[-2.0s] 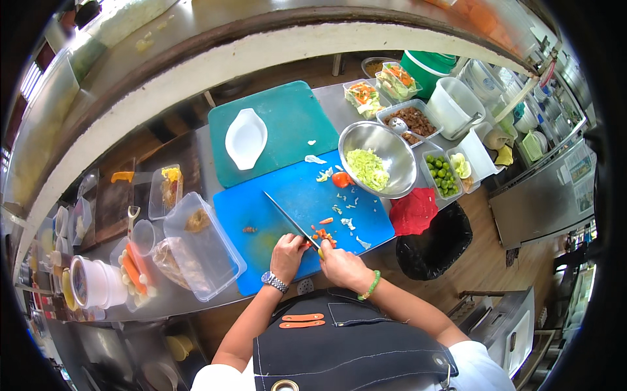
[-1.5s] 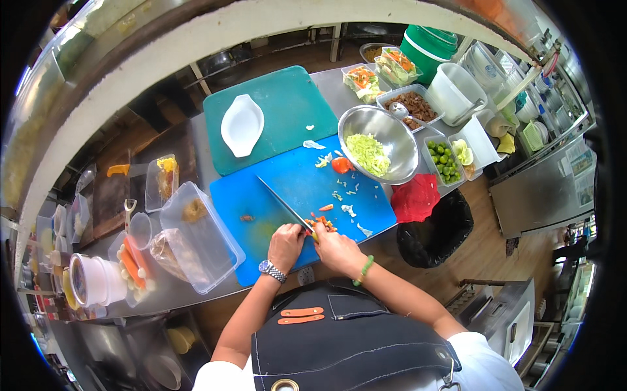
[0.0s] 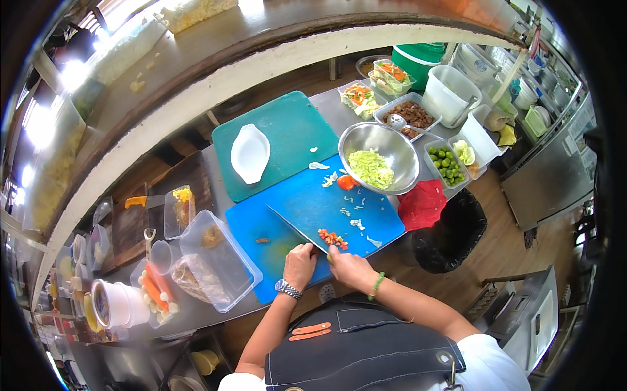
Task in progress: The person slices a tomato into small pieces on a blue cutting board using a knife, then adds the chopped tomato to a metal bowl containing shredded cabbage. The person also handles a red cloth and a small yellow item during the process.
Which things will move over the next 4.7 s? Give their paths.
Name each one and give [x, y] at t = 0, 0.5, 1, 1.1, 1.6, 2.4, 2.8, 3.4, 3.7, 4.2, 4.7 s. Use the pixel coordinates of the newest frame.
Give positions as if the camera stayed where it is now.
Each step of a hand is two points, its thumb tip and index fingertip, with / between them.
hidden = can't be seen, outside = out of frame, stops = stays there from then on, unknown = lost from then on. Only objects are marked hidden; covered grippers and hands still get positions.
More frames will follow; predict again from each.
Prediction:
large knife with yellow handle: [304, 235] [301, 235] [310, 242] [309, 255] [323, 245] [299, 229] [298, 230] [305, 244] [298, 234] [294, 237] [320, 230]
large tomato chunk: [346, 183] [346, 183] [346, 183] [346, 183] [327, 190] [323, 235] [320, 257] [320, 254] [319, 261] [318, 255] [321, 254]
left hand: [315, 252]/[314, 251] [313, 253]/[310, 254] [316, 230]/[313, 226] [335, 206]/[330, 197] [325, 199]/[324, 195] [318, 267]/[323, 261] [315, 268]/[322, 261] [312, 267]/[317, 261] [313, 268]/[319, 262] [313, 267]/[316, 262] [318, 261]/[316, 254]
right hand: [333, 261]/[337, 255] [329, 264]/[334, 257] [329, 272]/[336, 261] [331, 283]/[337, 274] [347, 274]/[353, 263] [331, 255]/[334, 247] [326, 258]/[331, 247] [339, 271]/[344, 262] [325, 258]/[330, 248] [325, 265]/[328, 253] [347, 264]/[355, 253]

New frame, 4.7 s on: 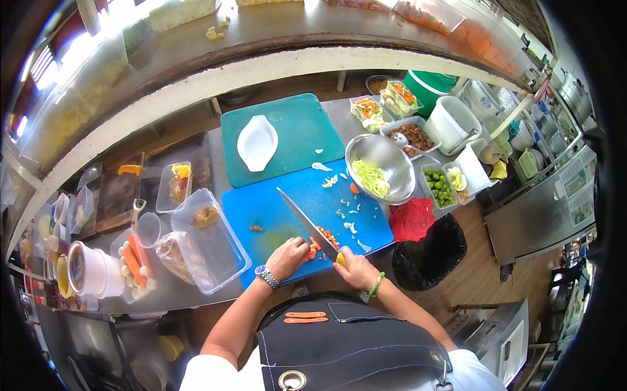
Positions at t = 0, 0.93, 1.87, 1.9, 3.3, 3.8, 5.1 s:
large knife with yellow handle: [313, 228] [312, 225] [292, 224] [293, 226] [302, 251] [311, 228] [295, 229]
left hand: [306, 257]/[306, 251] [310, 256]/[307, 250] [310, 258]/[308, 255] [309, 257]/[307, 255] [309, 231]/[312, 228] [303, 248]/[305, 242] [307, 253]/[304, 253]
right hand: [335, 264]/[343, 255] [332, 257]/[338, 247] [316, 258]/[322, 246] [316, 259]/[322, 247] [319, 273]/[326, 263] [328, 260]/[336, 251] [317, 261]/[325, 251]

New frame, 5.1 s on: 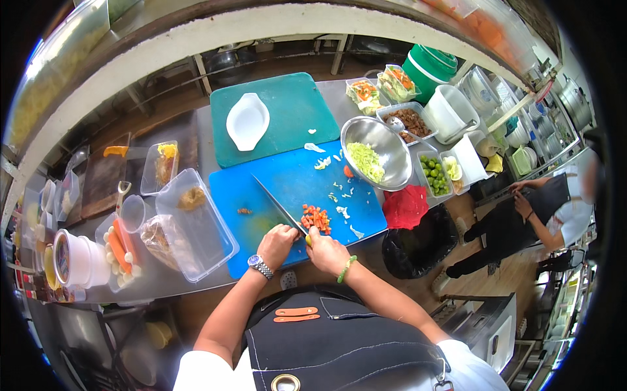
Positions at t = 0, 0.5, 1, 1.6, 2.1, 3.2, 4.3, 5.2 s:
large knife with yellow handle: [285, 212] [326, 191] [328, 203] [329, 201] [329, 202] [330, 202] [282, 202] [277, 201]
left hand: [297, 238]/[294, 238] [321, 229]/[311, 217] [317, 223]/[311, 214] [322, 222]/[316, 217] [313, 216]/[309, 212] [288, 220]/[288, 215] [296, 230]/[295, 228] [293, 234]/[292, 230]
right hand: [308, 246]/[316, 236] [339, 230]/[348, 222] [338, 238]/[347, 230] [338, 238]/[347, 229] [338, 239]/[347, 230] [338, 239]/[347, 234] [306, 233]/[313, 221] [299, 236]/[306, 227]

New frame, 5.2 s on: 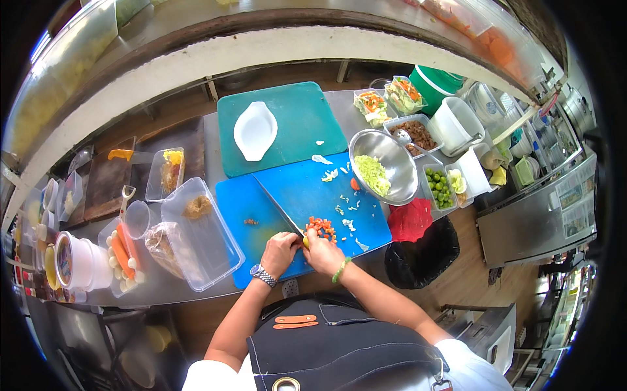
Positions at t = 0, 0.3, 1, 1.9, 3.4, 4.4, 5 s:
large knife with yellow handle: [284, 213] [287, 221] [287, 238] [356, 204] [355, 191] [380, 221] [381, 212]
metal bowl with shredded cabbage: [383, 166] [383, 166] [383, 166] [373, 168] [302, 232] [319, 190] [319, 190]
chopped tomato pieces: [320, 229] [320, 229] [320, 229] [320, 229] [311, 242] [328, 203] [328, 203]
small plastic bag of yellow-brown filling: [197, 207] [197, 207] [197, 207] [197, 207] [197, 207] [267, 177] [316, 167]
left hand: [299, 245]/[298, 241] [297, 245]/[296, 242] [325, 226]/[326, 218] [317, 225]/[302, 216] [288, 271]/[269, 264] [246, 179]/[244, 164] [308, 175]/[314, 166]
right hand: [305, 248]/[312, 239] [306, 254]/[314, 245] [325, 273]/[334, 260] [398, 195]/[394, 194] [385, 223]/[376, 201] [411, 260]/[411, 238] [407, 251]/[406, 232]

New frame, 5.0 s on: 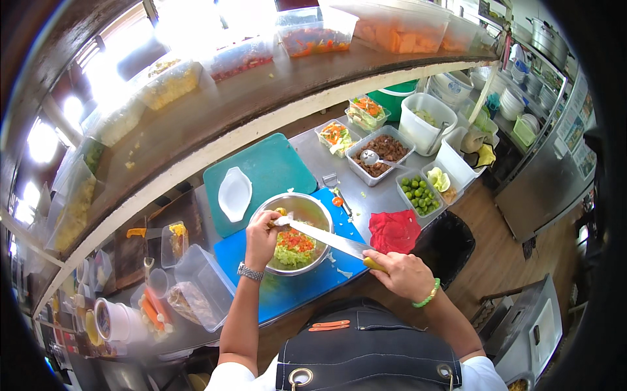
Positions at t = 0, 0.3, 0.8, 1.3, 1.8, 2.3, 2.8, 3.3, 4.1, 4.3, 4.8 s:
large knife with yellow handle: [338, 242] [383, 218] stops
small plastic bag of yellow-brown filling: [279, 217] [282, 220] [287, 219] [287, 221] [298, 214] [292, 220] [289, 229] [289, 221] [281, 221] [280, 221] [294, 232]
left hand: [275, 225]/[277, 216] [270, 223]/[268, 212] [281, 221]/[274, 205] [279, 226]/[270, 209] [299, 221]/[294, 221] [297, 224]/[289, 225] [276, 230]/[274, 229] [282, 230]/[283, 226] [266, 221]/[269, 219] [267, 220]/[271, 218] [281, 247]/[283, 242]
right hand: [377, 271]/[372, 254] [404, 247]/[403, 231] [294, 227]/[291, 217] [295, 220]/[291, 223] [301, 212]/[297, 215] [299, 219]/[295, 225] [301, 228]/[302, 231] [299, 217]/[300, 214] [293, 220]/[290, 217] [294, 224]/[290, 223] [315, 236]/[311, 230]

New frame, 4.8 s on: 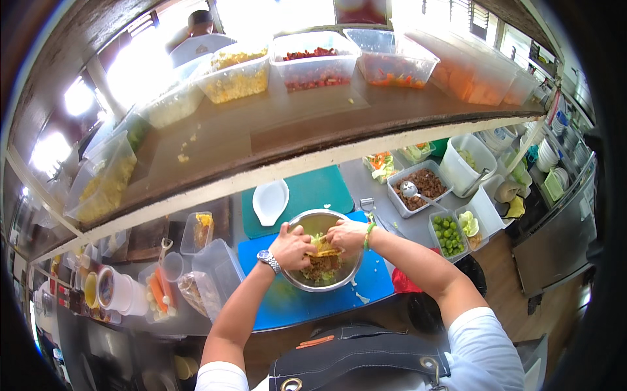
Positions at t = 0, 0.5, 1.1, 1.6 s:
small plastic bag of yellow-brown filling: [322, 248] [309, 248] [325, 228] [325, 235]
left hand: [307, 260]/[309, 255] [308, 261]/[304, 250] [315, 234]/[321, 230] [302, 246]/[315, 235]
right hand: [342, 256]/[339, 250] [324, 255]/[322, 250] [334, 218]/[325, 218] [335, 241]/[338, 236]

